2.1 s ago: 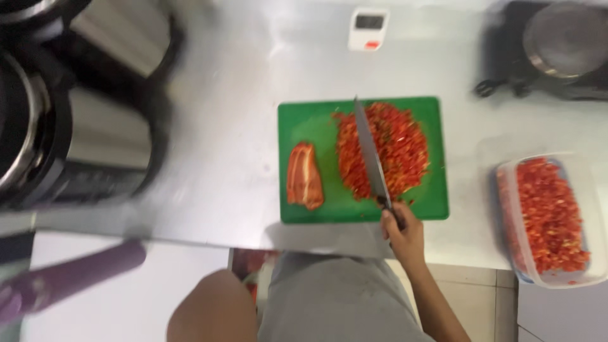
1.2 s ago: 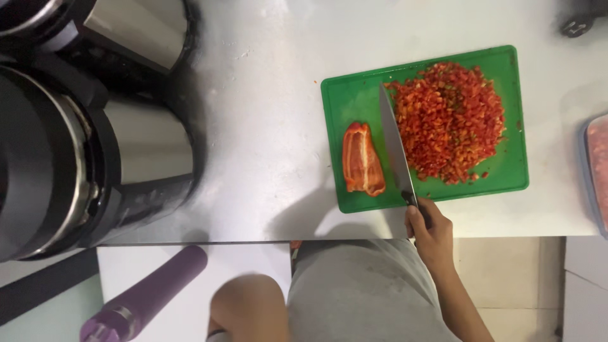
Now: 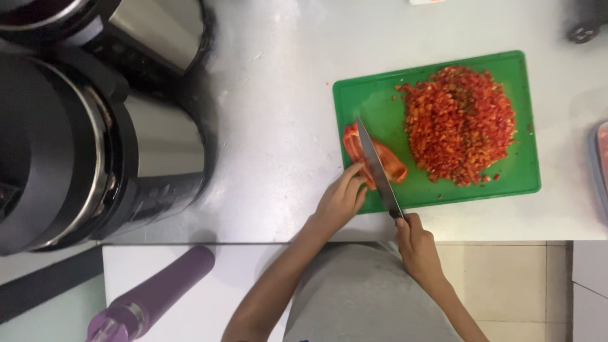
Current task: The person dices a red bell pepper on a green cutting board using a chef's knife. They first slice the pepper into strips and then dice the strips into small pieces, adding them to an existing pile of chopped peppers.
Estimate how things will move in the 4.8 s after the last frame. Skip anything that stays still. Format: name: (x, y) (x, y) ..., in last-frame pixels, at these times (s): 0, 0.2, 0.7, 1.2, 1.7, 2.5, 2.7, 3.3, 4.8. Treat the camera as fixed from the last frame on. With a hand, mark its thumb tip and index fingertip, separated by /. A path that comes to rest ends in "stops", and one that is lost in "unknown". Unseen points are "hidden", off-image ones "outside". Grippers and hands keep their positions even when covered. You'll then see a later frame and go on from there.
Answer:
chef's knife with black handle: (379, 174) (371, 174) (381, 194) (378, 196) (373, 195) (410, 150) (392, 147) (416, 154) (393, 136)
red bell pepper piece: (373, 157) (370, 156) (368, 157) (371, 162) (367, 147) (373, 140) stops
left hand: (365, 189)/(364, 178) (358, 188)/(363, 177) (358, 178)/(364, 165) (383, 165)/(392, 159) (376, 153)/(388, 142) (359, 194)/(365, 184) (367, 186)/(369, 182) (396, 135)/(398, 128) (384, 135)/(389, 132)
right hand: (400, 219)/(400, 223) (398, 221)/(402, 220) (409, 222)/(423, 218) (399, 223)/(417, 224) (405, 233)/(420, 235) (426, 185)/(435, 183) (414, 179)/(429, 182) (428, 197)/(436, 200) (399, 172)/(413, 182)

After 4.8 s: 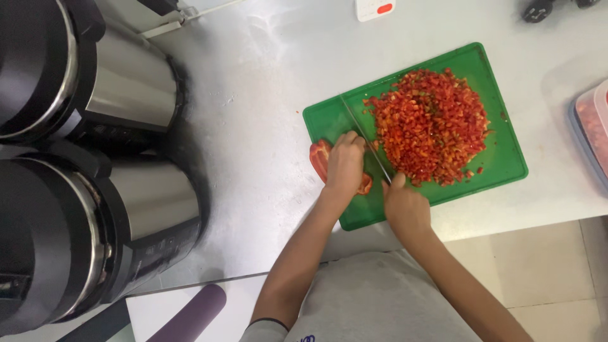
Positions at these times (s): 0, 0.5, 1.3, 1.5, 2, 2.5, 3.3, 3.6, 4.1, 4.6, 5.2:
chef's knife with black handle: (371, 149) (371, 155) (385, 174) (366, 181) (356, 177) (347, 160) (349, 165) (352, 160) (362, 162) (354, 150) (350, 147)
red bell pepper piece: (337, 169) (337, 169) (339, 178) (339, 176) (336, 172) (333, 167) (336, 169) (343, 171) (351, 169) (348, 166) (347, 159)
left hand: (359, 151)/(364, 148) (355, 155)/(362, 147) (346, 187)/(344, 174) (358, 201)/(351, 176) (357, 200)/(349, 175) (356, 197)/(348, 175) (354, 196)/(349, 176) (353, 199)/(351, 177) (361, 192)/(352, 174) stops
right hand: (384, 183)/(400, 190) (383, 191)/(400, 198) (400, 214)/(415, 214) (384, 215)/(401, 216) (373, 208)/(391, 213) (364, 194)/(384, 196) (368, 197)/(387, 199) (368, 191)/(384, 194) (375, 199)/(395, 205) (369, 187)/(390, 191) (370, 189)/(389, 190)

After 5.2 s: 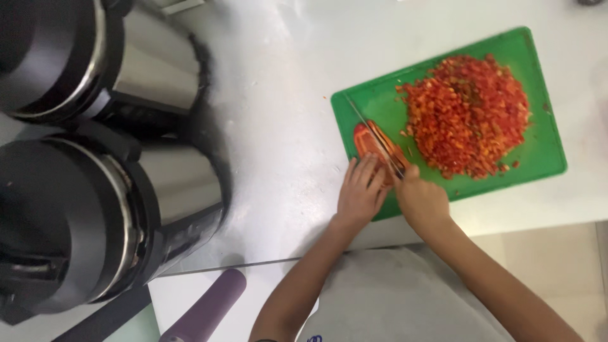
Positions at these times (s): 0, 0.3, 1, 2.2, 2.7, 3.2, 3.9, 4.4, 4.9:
chef's knife with black handle: (379, 142) (384, 147) (390, 162) (370, 141) (391, 163) (382, 158) (369, 142) (386, 161) (383, 164)
right hand: (399, 186)/(419, 188) (399, 187)/(421, 192) (407, 203)/(429, 207) (384, 178)/(402, 179) (399, 194)/(422, 200) (395, 195)/(415, 199) (385, 176)/(394, 171) (400, 198)/(422, 203) (397, 203)/(418, 209)

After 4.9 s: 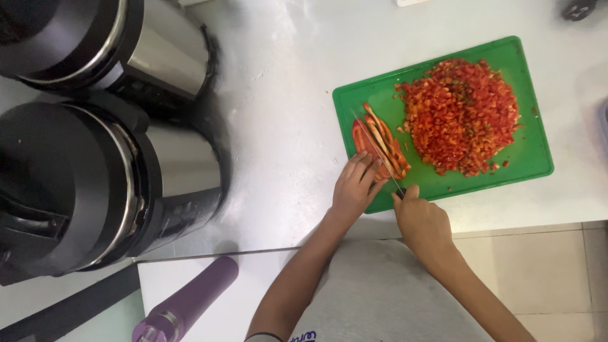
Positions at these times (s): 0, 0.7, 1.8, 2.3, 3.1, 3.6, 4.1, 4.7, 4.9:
chef's knife with black handle: (382, 160) (371, 144) (394, 162) (384, 164) (389, 161) (393, 167) (376, 145) (405, 187) (414, 197)
right hand: (394, 198)/(414, 205) (389, 186)/(410, 189) (405, 203)/(425, 208) (394, 201)/(413, 206) (395, 193)/(417, 194) (406, 207)/(426, 210) (389, 178)/(410, 175) (429, 237)/(450, 242) (436, 241)/(457, 244)

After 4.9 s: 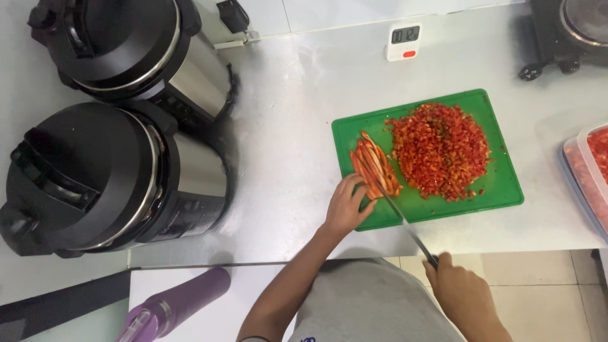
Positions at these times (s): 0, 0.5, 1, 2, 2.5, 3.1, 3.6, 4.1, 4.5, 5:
chef's knife with black handle: (403, 220) (370, 186) (376, 190) (382, 188) (362, 163) (380, 200) (379, 193) (366, 177) (376, 189) (391, 202)
right hand: (423, 262)/(443, 266) (381, 216)/(397, 221) (383, 215)/(399, 218) (394, 218)/(413, 224) (371, 188)/(389, 192) (390, 228)/(409, 234) (392, 223)/(412, 227) (379, 207)/(398, 209) (389, 220)/(408, 222) (413, 236)/(430, 240)

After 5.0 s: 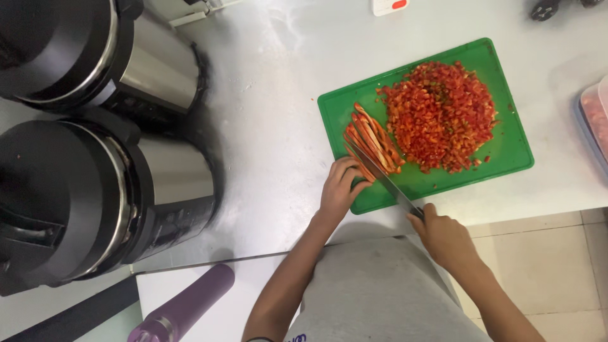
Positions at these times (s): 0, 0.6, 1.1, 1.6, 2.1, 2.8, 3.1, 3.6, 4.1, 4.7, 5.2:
chef's knife with black handle: (388, 182) (456, 169) (461, 172) (441, 171) (411, 166) (402, 163) (413, 159) (402, 155) (395, 151) (390, 146) (377, 134)
red bell pepper piece: (371, 144) (370, 149) (369, 149) (361, 155) (357, 146) (352, 153) (351, 154) (350, 156) stops
left hand: (370, 185)/(360, 176) (366, 165)/(395, 148) (359, 165)/(379, 156) (357, 176)/(368, 151) (371, 162)/(360, 127) (384, 159)/(377, 133) (377, 154)/(380, 133) (371, 154)/(377, 133) (372, 157)/(377, 136) stops
right hand: (413, 217)/(431, 220) (465, 219)/(470, 225) (465, 224)/(464, 231) (450, 219)/(452, 224) (425, 207)/(433, 209) (415, 204)/(430, 202) (423, 202)/(436, 202) (417, 193)/(434, 193) (415, 190)/(433, 191) (413, 182)/(432, 180) (392, 165)/(409, 170)

